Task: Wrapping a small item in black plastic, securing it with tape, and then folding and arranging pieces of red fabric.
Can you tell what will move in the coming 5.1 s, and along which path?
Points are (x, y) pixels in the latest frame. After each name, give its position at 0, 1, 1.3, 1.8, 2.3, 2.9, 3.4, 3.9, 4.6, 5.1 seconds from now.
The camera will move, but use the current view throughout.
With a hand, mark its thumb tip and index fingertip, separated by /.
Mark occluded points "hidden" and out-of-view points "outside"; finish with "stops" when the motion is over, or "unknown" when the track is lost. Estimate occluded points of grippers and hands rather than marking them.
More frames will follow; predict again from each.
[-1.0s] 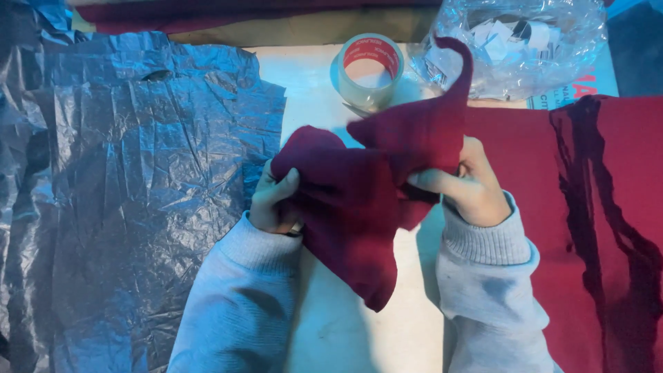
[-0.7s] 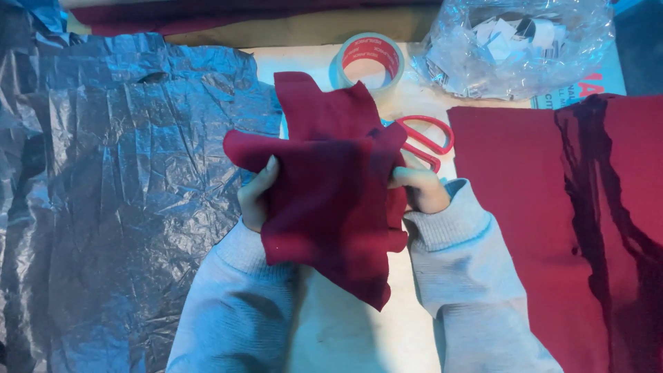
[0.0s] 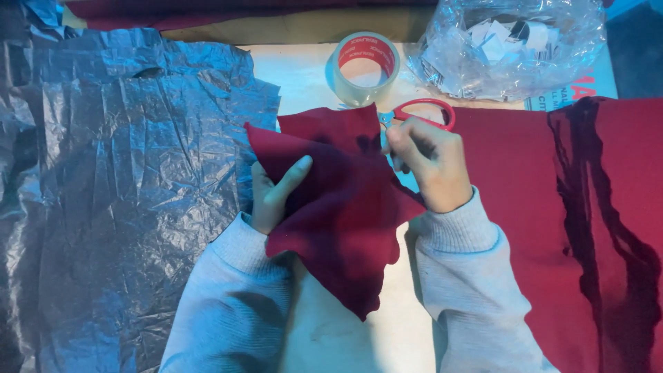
small dark red fabric piece: (337, 202) (341, 200) (342, 207) (340, 201) (341, 206) (338, 225) (334, 219) (335, 221) (337, 224) (338, 226)
left hand: (314, 162)/(308, 155) (328, 173)/(321, 165) (324, 170)/(319, 163) (269, 148)/(294, 155) (292, 143)/(313, 136) (303, 149)/(334, 137) (322, 160)/(324, 129) (316, 155)/(323, 131) (336, 166)/(324, 153) (329, 161)/(330, 155)
right hand: (386, 131)/(387, 149) (376, 148)/(382, 138) (388, 117)/(360, 135) (375, 145)/(384, 139) (388, 144)/(387, 108) (344, 201)/(327, 182) (347, 162)/(369, 118) (360, 150)/(382, 108) (355, 157)/(364, 128) (361, 150)/(370, 134)

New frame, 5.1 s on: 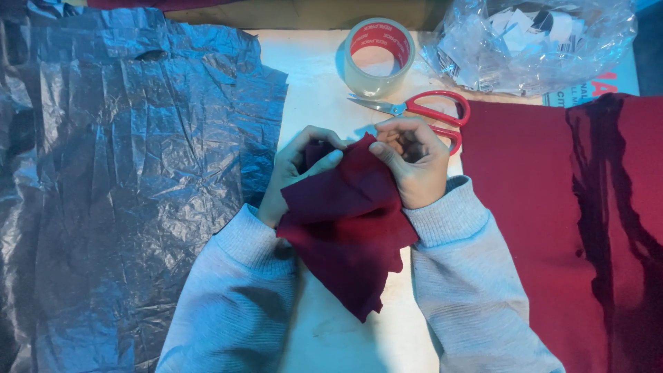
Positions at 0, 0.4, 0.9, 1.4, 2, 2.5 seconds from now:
small dark red fabric piece: (346, 221) (346, 221) (344, 209) (347, 199) (350, 199) (345, 202)
left hand: (339, 153)/(341, 147) (338, 152)/(345, 147) (312, 142)/(306, 126) (308, 166)/(319, 137) (330, 157)/(323, 151) (314, 135)/(298, 111)
right hand: (372, 143)/(382, 126) (370, 143)/(378, 124) (411, 126)/(409, 120) (418, 116)/(420, 112) (429, 113)/(428, 112) (417, 119)/(417, 114)

